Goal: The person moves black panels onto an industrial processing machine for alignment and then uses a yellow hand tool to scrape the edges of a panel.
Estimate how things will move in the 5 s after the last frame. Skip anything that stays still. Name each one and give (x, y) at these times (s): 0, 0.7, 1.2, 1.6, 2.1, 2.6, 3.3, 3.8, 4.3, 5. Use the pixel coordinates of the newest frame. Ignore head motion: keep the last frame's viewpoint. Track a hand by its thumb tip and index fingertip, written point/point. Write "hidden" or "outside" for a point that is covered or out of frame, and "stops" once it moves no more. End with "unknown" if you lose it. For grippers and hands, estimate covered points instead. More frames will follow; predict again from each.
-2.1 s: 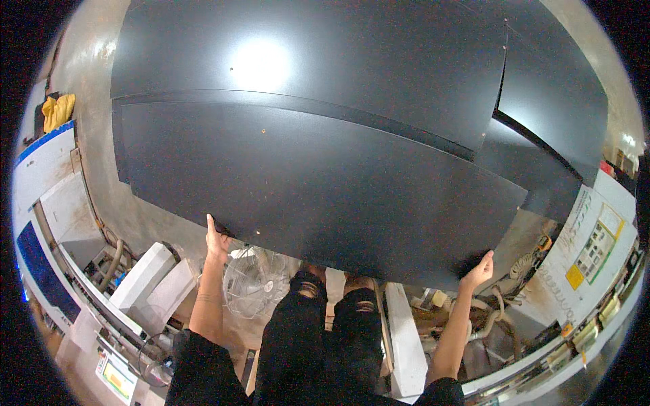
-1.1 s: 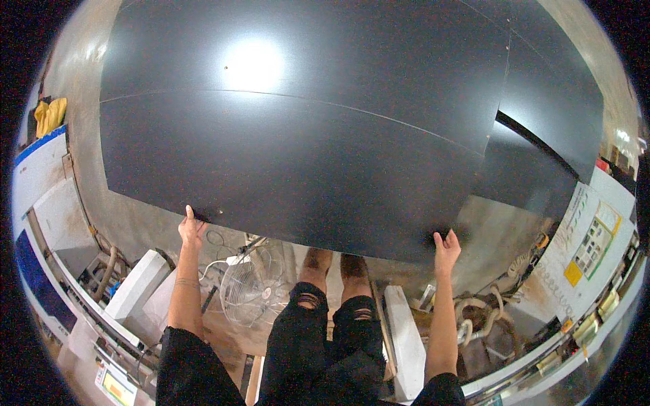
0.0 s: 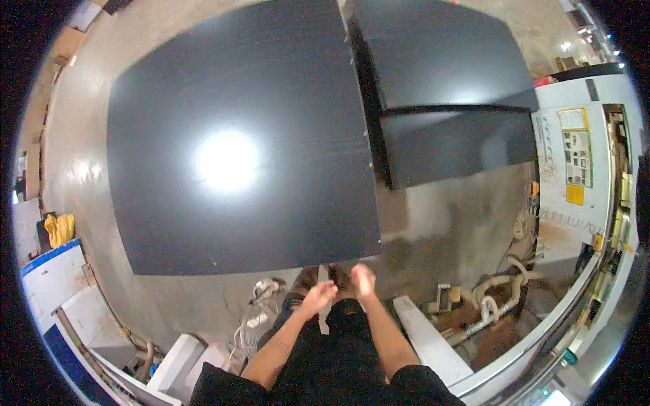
left hand: (332, 286)/(331, 281) (330, 275)/(329, 270) (381, 300)/(374, 294) (432, 307)/(426, 300) (474, 298)/(467, 293) (518, 316)/(516, 309) (544, 309)/(546, 309) (544, 310)/(542, 313) (553, 299)/(550, 306) (553, 299)/(553, 309)
right hand: (356, 267)/(356, 268) (377, 319)/(380, 313) (412, 397)/(418, 393) outside/(426, 405) (453, 394)/(453, 393) (516, 325)/(516, 324) (534, 308)/(541, 310) (533, 305)/(532, 314) (554, 303)/(549, 305) (547, 303)/(541, 313)

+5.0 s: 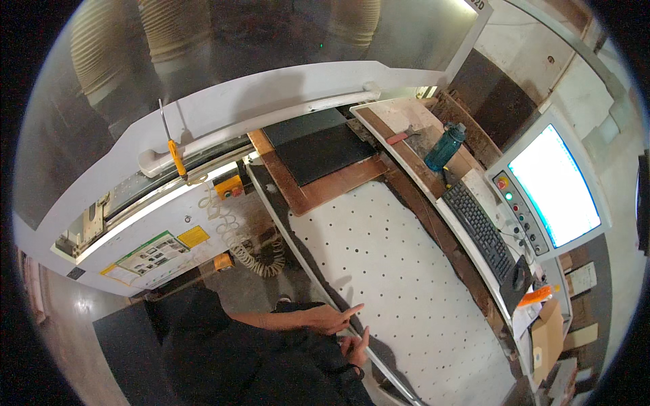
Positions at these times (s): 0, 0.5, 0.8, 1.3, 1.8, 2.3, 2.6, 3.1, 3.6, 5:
left hand: (345, 324)/(360, 304) (342, 329)/(362, 322) (341, 330)/(360, 321) (348, 323)/(354, 306) (320, 293)/(321, 275) (348, 317)/(355, 307) (347, 331)/(358, 323) (383, 355)/(398, 331) (362, 336)/(375, 322) (360, 317)/(361, 292)
right hand: (351, 335)/(368, 325) (356, 333)/(383, 321) (376, 330)/(408, 325) (361, 333)/(372, 320) (419, 355)/(429, 346) (383, 341)/(396, 331) (356, 330)/(377, 316) (342, 313)/(358, 296) (349, 339)/(349, 324) (385, 337)/(408, 328)

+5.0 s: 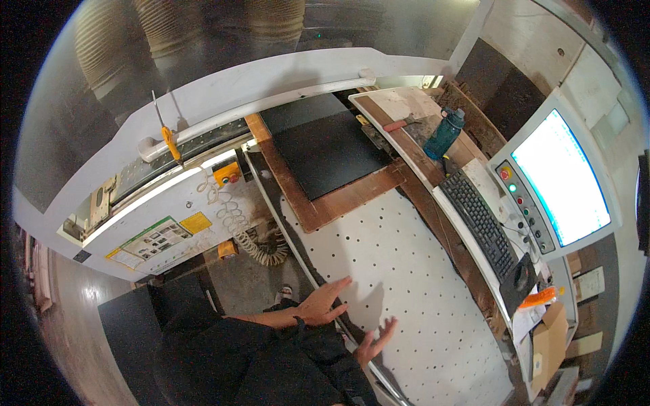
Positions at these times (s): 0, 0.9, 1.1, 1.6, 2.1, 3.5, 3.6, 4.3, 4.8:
left hand: (346, 307)/(349, 281) (308, 282)/(304, 280) (284, 276)/(279, 275) (276, 287)/(270, 292) (307, 312)/(307, 306) (388, 310)/(389, 311) (394, 289)/(397, 295) (401, 296)/(400, 292) (392, 314)/(392, 297)
right hand: (371, 330)/(398, 323) (319, 281)/(320, 276) (286, 273)/(285, 268) (267, 284)/(265, 278) (303, 306)/(299, 299) (350, 328)/(359, 319) (351, 327)/(357, 320) (353, 326)/(357, 324) (378, 327)/(385, 323)

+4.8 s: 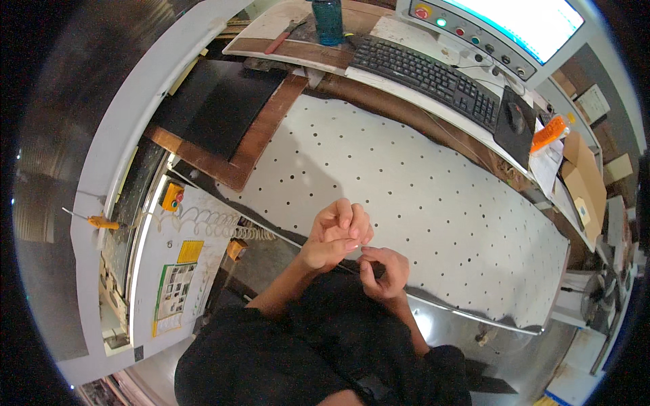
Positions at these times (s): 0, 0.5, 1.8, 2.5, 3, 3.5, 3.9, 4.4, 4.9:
left hand: (354, 246)/(341, 227) (355, 250)/(347, 229) (380, 239)/(382, 233) (374, 235)/(377, 227) (375, 235)/(377, 228) stops
right hand: (363, 260)/(366, 253) (425, 245)/(405, 258) (384, 243)/(392, 237) (382, 237)/(396, 225) (383, 241)/(402, 228) (382, 241)/(399, 236) (381, 244)/(399, 237) (381, 241)/(391, 241) (381, 243)/(393, 243)

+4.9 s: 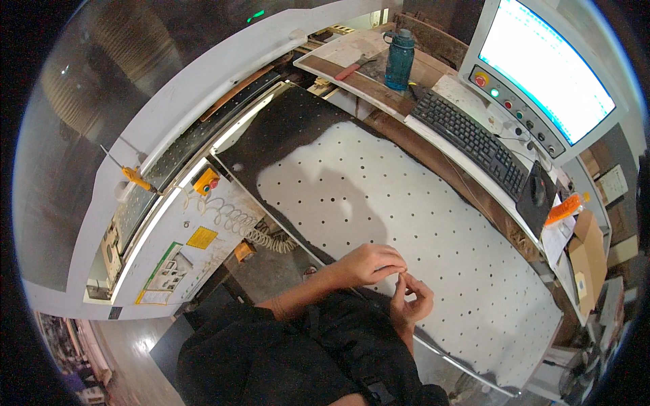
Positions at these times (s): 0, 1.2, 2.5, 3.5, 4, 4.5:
left hand: (400, 271)/(401, 267) (400, 271)/(402, 267) (400, 266)/(403, 263) (403, 279)/(410, 275) (403, 275)/(409, 271) (377, 256)/(383, 264)
right hand: (400, 277)/(412, 280) (400, 278)/(412, 282) (404, 277)/(412, 280) (401, 287)/(414, 296) (404, 283)/(417, 291) (418, 288)/(434, 292)

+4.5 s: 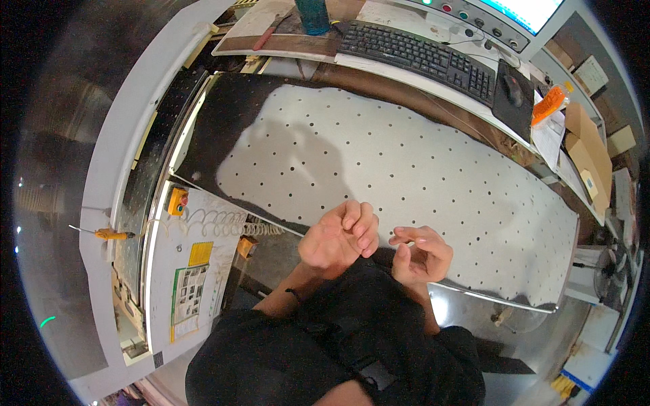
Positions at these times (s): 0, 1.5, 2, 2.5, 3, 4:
left hand: (333, 222)/(344, 228) (351, 247)/(347, 238) (352, 250)/(339, 237) (367, 238)/(363, 233) (382, 220)/(388, 209) (388, 231)/(390, 228)
right hand: (399, 239)/(418, 240) (404, 233)/(400, 242) (393, 230)/(392, 241) (373, 237)/(377, 238) (388, 217)/(380, 214) (393, 214)/(385, 208)

